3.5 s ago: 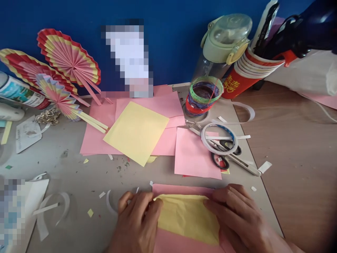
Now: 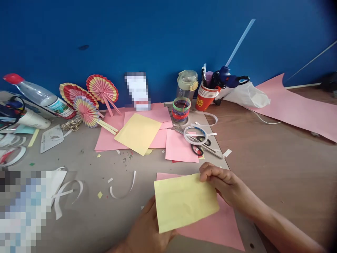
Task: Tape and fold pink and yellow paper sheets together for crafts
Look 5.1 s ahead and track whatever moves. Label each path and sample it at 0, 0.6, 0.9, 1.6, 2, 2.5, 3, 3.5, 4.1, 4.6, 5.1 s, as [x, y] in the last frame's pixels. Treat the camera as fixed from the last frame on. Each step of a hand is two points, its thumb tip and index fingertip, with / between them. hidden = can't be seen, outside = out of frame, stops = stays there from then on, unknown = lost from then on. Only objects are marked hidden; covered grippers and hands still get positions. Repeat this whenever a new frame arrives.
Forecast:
creased yellow paper sheet: [186, 202] [184, 195] [184, 194] [183, 194] [187, 194] [183, 198] [178, 194] stops
pink paper sheet: [199, 214] [191, 213] [191, 213] [191, 213] [187, 209] [188, 210] [186, 211] [185, 208] stops
left hand: [180, 222]/[186, 209] [148, 206]/[150, 201] [154, 199]/[160, 200] [146, 193]/[153, 194] [146, 205]/[157, 203] [142, 213]/[156, 209] [138, 202]/[151, 203] [140, 200]/[155, 195] [143, 193]/[156, 186] [147, 193]/[156, 183] [148, 193]/[155, 188]
right hand: [205, 174]/[202, 184] [206, 176]/[203, 187] [208, 187]/[199, 187] [206, 188]/[192, 183] [209, 183]/[197, 177] [204, 189]/[193, 181] [201, 187]/[187, 180] [197, 188]/[185, 180] [197, 188]/[184, 179] [196, 188]/[184, 179] [199, 187]/[185, 178]

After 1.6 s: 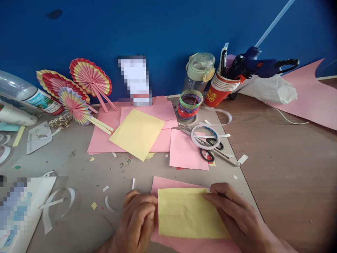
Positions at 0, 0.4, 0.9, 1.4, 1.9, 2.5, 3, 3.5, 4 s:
creased yellow paper sheet: [193, 212] [198, 215] [192, 216] [187, 212] [183, 210] [183, 210] [184, 209] [185, 210] [184, 207]
left hand: [147, 211]/[156, 212] [147, 222]/[161, 218] [143, 233]/[159, 226] [138, 220]/[153, 221] [140, 217]/[158, 212] [144, 208]/[159, 199] [148, 206]/[159, 194] [150, 207]/[158, 201] [147, 206]/[157, 201]
right hand: [220, 205]/[204, 199] [227, 202]/[211, 195] [218, 206]/[204, 197] [215, 205]/[199, 197] [209, 204]/[194, 194] [208, 204]/[193, 192] [208, 204]/[193, 193] [213, 205]/[196, 194] [210, 202]/[195, 192]

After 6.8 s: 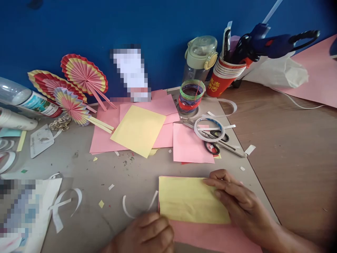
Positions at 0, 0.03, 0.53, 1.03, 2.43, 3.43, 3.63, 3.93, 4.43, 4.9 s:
creased yellow paper sheet: [193, 200] [193, 198] [198, 192] [227, 218] [219, 239] [199, 207] [197, 208] [196, 206] stops
pink paper sheet: [205, 222] [205, 221] [209, 219] [214, 224] [215, 237] [203, 224] stops
left hand: [169, 244]/[174, 240] [173, 248]/[177, 243] [181, 233]/[182, 235] outside/[194, 233] [156, 245]/[168, 250] [143, 194]/[156, 196] [143, 193]/[157, 194] [143, 195]/[159, 193] [143, 196]/[160, 197] [143, 196]/[160, 195]
right hand: [218, 190]/[204, 183] [217, 190]/[204, 183] [225, 186]/[211, 180] [243, 184]/[227, 177] [247, 209]/[230, 196] [216, 188]/[207, 183] [216, 188]/[206, 182] [214, 190]/[204, 184] stops

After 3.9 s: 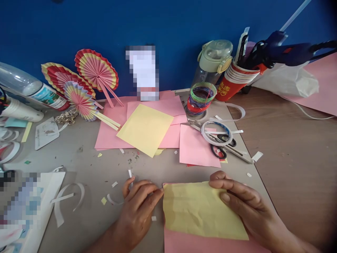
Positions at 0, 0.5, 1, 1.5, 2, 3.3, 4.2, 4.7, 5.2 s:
creased yellow paper sheet: [203, 209] [203, 209] [202, 208] [205, 214] [208, 220] [207, 226] [196, 208] stops
left hand: [147, 194]/[164, 193] [148, 195]/[165, 198] [147, 195]/[165, 196] [149, 197]/[165, 199] [156, 208]/[157, 186] [168, 201]/[169, 212] [157, 199]/[165, 201] [154, 198]/[164, 199] [155, 198]/[164, 199]

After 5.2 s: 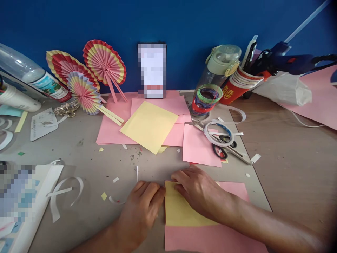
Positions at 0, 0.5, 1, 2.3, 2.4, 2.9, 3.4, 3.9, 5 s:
pink paper sheet: [209, 216] [209, 216] [209, 216] [209, 216] [209, 216] [209, 216] [210, 215] [209, 214] [208, 208]
left hand: [158, 194]/[166, 195] [158, 193]/[166, 195] [159, 193]/[167, 191] [160, 193]/[170, 185] stops
right hand: [185, 184]/[179, 188] [184, 184]/[178, 187] [183, 184]/[177, 186] [181, 184]/[177, 185] [181, 184]/[177, 185] [181, 184]/[176, 184] [182, 183]/[181, 188] [185, 184]/[182, 185] [192, 176]/[192, 184]

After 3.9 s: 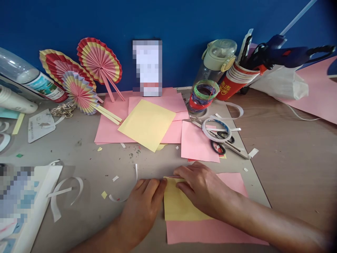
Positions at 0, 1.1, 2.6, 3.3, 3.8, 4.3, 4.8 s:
pink paper sheet: [207, 208] [207, 203] stops
left hand: [157, 190]/[169, 183] [157, 189]/[167, 181] [160, 190]/[171, 180] [159, 188]/[171, 177] [158, 188]/[174, 177] [156, 189]/[171, 175] [158, 189]/[171, 175]
right hand: [183, 180]/[181, 181] [190, 172]/[191, 180] [192, 173]/[191, 181] [194, 173]/[190, 179] [191, 171]/[188, 177] [187, 170]/[190, 177] [191, 171]/[193, 177]

